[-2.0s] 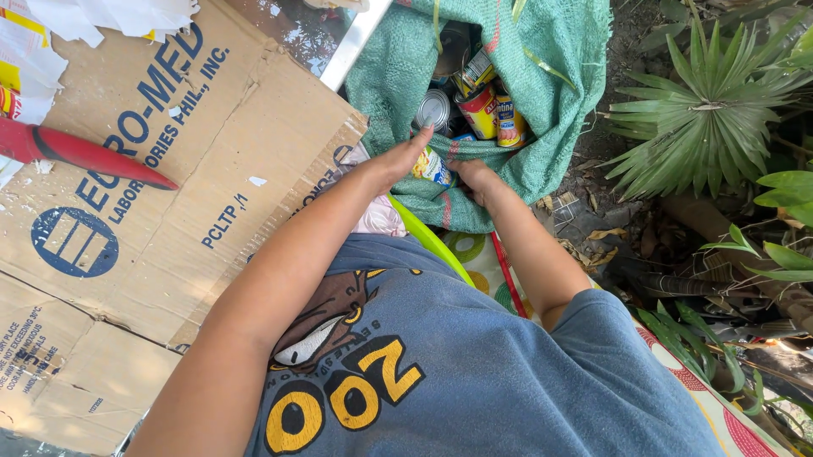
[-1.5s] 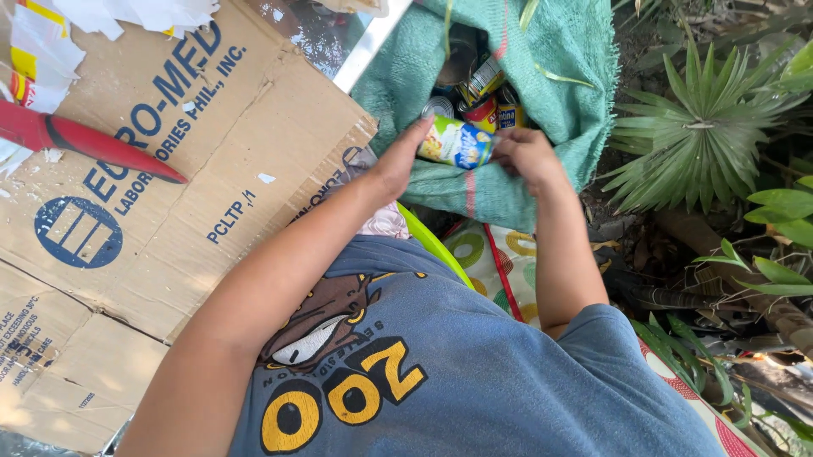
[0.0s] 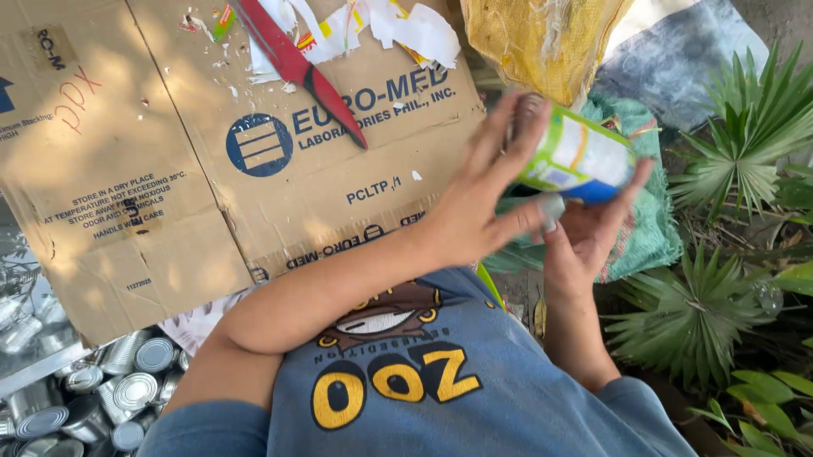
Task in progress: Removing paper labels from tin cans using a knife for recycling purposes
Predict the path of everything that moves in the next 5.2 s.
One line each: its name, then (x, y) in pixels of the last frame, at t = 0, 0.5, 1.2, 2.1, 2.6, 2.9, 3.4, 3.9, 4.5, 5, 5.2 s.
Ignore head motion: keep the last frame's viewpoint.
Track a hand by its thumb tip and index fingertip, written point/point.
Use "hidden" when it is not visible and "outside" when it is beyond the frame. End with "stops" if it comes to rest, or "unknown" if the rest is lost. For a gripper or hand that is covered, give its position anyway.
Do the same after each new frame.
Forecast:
green-labelled tin can with open lid: (572, 152) (535, 149) (263, 60) (240, 86) (203, 63) (205, 67) (197, 64) (211, 74) (223, 89) (226, 91) (230, 89)
left hand: (555, 204)/(547, 111) (524, 184)/(525, 96) (286, 114)/(191, 76) (211, 83)/(221, 57) (194, 72)/(187, 45) (186, 71)/(184, 48) (192, 67)/(183, 41) (219, 84)/(188, 39) (232, 94)/(217, 50) (233, 97)/(210, 50) (235, 96)/(210, 51)
right hand: (550, 220)/(646, 165) (536, 203)/(609, 162) (415, 144)/(427, 81) (251, 71)/(240, 41) (240, 71)/(224, 28) (244, 43)/(226, 14) (226, 79)/(203, 35) (221, 74)/(206, 23) (226, 63)/(217, 35) (239, 75)/(229, 34) (242, 81)/(230, 30)

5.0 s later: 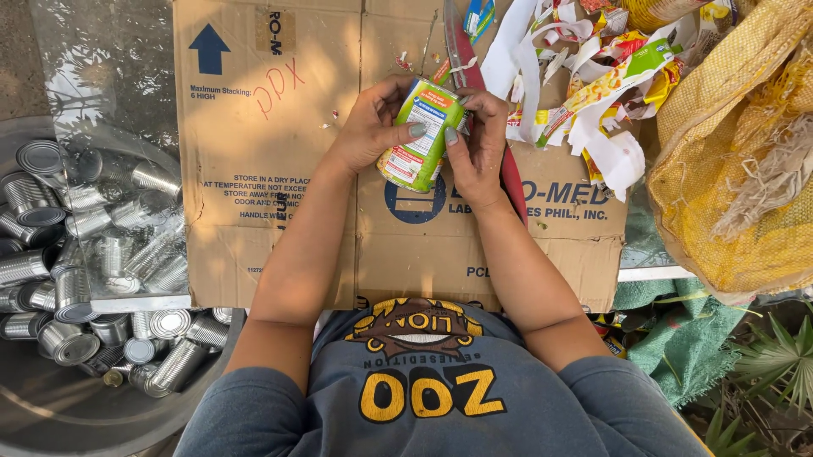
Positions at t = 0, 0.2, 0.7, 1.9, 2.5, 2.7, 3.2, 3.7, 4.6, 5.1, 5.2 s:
green-labelled tin can with open lid: (420, 135) (425, 134) (430, 137) (428, 137) (429, 124) (433, 131) (438, 136) (431, 144) (422, 149) stops
left hand: (419, 137)/(422, 85) (422, 139)/(422, 85) (428, 145)/(423, 85) (425, 144)/(420, 85) (407, 135)/(413, 71) (422, 152)/(421, 78) (432, 158)/(429, 89) (421, 155)/(426, 93) (408, 145)/(423, 95) (416, 151)/(426, 102) (416, 149)/(426, 105)
right hand: (448, 135)/(466, 100) (447, 140)/(468, 95) (459, 145)/(472, 99) (471, 143)/(474, 95) (441, 141)/(448, 100) (447, 128)/(459, 102) (463, 122)/(472, 110) (467, 123)/(473, 119) (461, 125)/(475, 111) (458, 130)/(459, 113) (461, 127)/(461, 114)

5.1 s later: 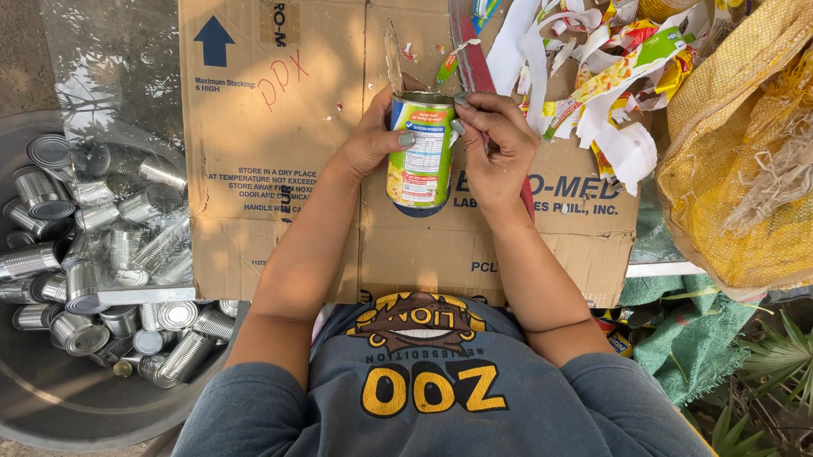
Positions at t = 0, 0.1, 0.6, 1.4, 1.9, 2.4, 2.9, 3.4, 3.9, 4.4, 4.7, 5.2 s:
right hand: (456, 124)/(458, 106) (460, 121)/(459, 107) (456, 123)/(465, 106) (466, 119)/(472, 115) (466, 118)/(473, 115) (464, 118)/(476, 112) (482, 113)/(478, 112) (477, 115)/(478, 114) (454, 129)/(460, 112) (472, 138)/(462, 121) (463, 134)/(466, 121) (464, 120)/(473, 116)

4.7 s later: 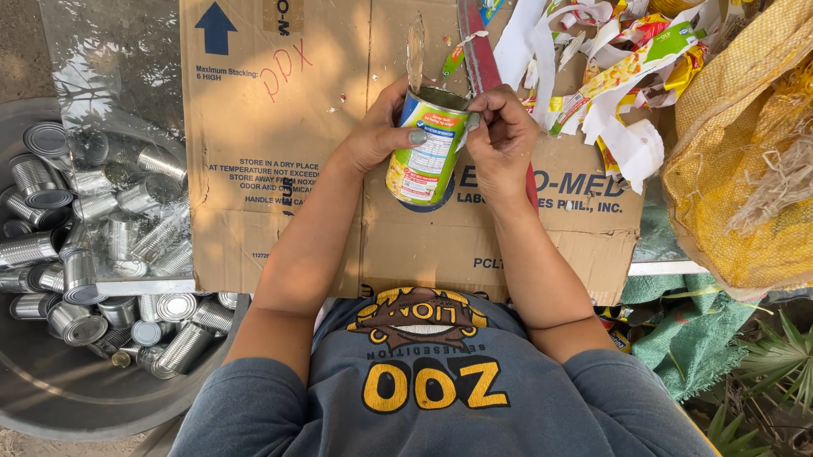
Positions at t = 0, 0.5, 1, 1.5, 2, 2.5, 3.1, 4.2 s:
green-labelled tin can with open lid: (428, 145) (433, 137) (424, 141) (428, 127) (425, 145) (424, 146) (427, 145) (426, 125)
red kitchen knife: (495, 98) (495, 98) (495, 98) (495, 98) (495, 98) (495, 98) (495, 98) (483, 77)
left hand: (420, 142)/(437, 95) (421, 132)/(438, 84) (407, 128)/(442, 100) (414, 126)/(428, 63) (414, 143)/(433, 85) (419, 143)/(435, 92) (422, 132)/(438, 90) (411, 76)/(444, 91)
right hand: (470, 126)/(473, 112) (470, 112)/(480, 107) (487, 104)/(489, 104) (455, 118)/(469, 102) (454, 123)/(477, 90) (457, 122)/(468, 106) (468, 116)/(470, 103) (503, 82)/(484, 34)

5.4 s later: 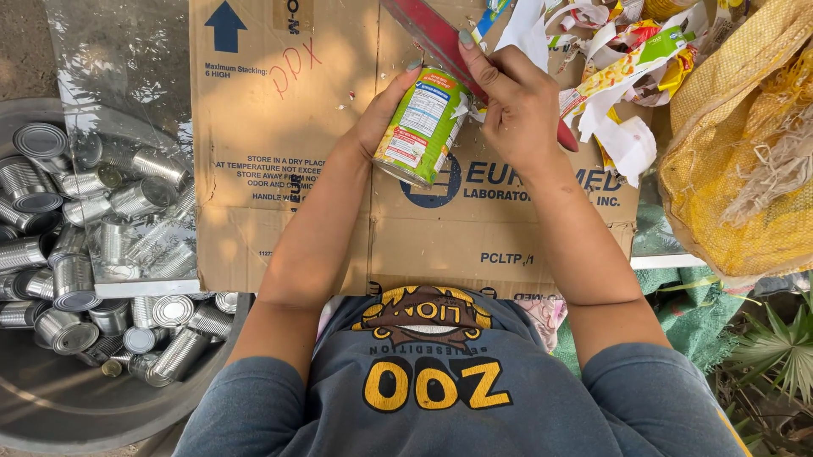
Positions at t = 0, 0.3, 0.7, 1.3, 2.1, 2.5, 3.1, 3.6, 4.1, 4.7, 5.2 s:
red kitchen knife: (471, 66) (474, 71) (472, 68) (467, 66) (475, 70) (471, 70) (469, 66) (518, 65) (525, 78) stops
left hand: (411, 73)/(444, 92) (412, 71)/(442, 90) (412, 74)/(438, 92) (416, 79)/(440, 98) (408, 74)/(442, 92) (412, 74)/(445, 92) (419, 79)/(444, 97) (403, 69)/(434, 92) (406, 76)/(431, 88) (407, 88)/(427, 94) (408, 102)/(418, 66)
right hand: (503, 93)/(462, 44) (469, 85)/(460, 44) (448, 93)/(457, 52) (451, 96)/(462, 56) (459, 95)/(468, 44) (463, 84)/(464, 45) (465, 91)/(468, 49) (524, 69)/(511, 33) (453, 85)/(461, 65) (463, 89)/(469, 86) (460, 94)/(476, 75)

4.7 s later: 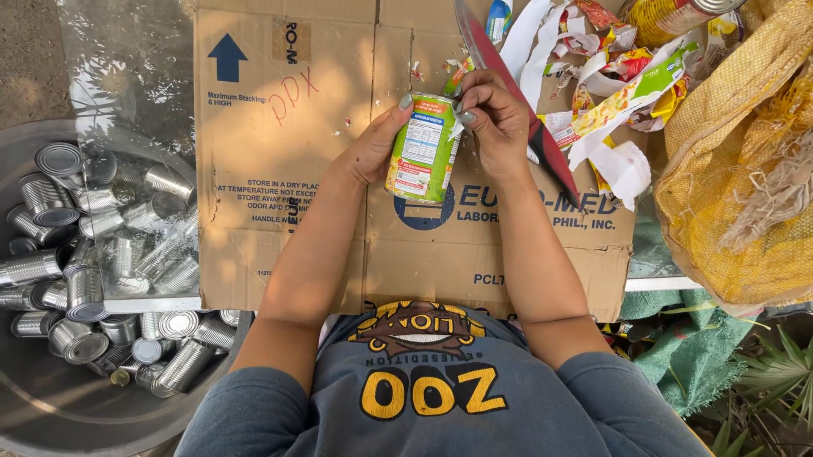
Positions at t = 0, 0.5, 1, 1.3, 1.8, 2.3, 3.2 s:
left hand: (408, 111)/(427, 116) (408, 124)/(419, 91) (408, 135)/(421, 97) (406, 134)/(422, 97) (396, 119)/(417, 100) (406, 131)/(423, 92) (410, 141)/(425, 90)
right hand: (460, 112)/(465, 110) (456, 117)/(472, 100) (466, 110)/(466, 115) (462, 109)/(463, 114) (472, 103)/(469, 108) (458, 119)/(459, 90) (435, 124)/(448, 116)

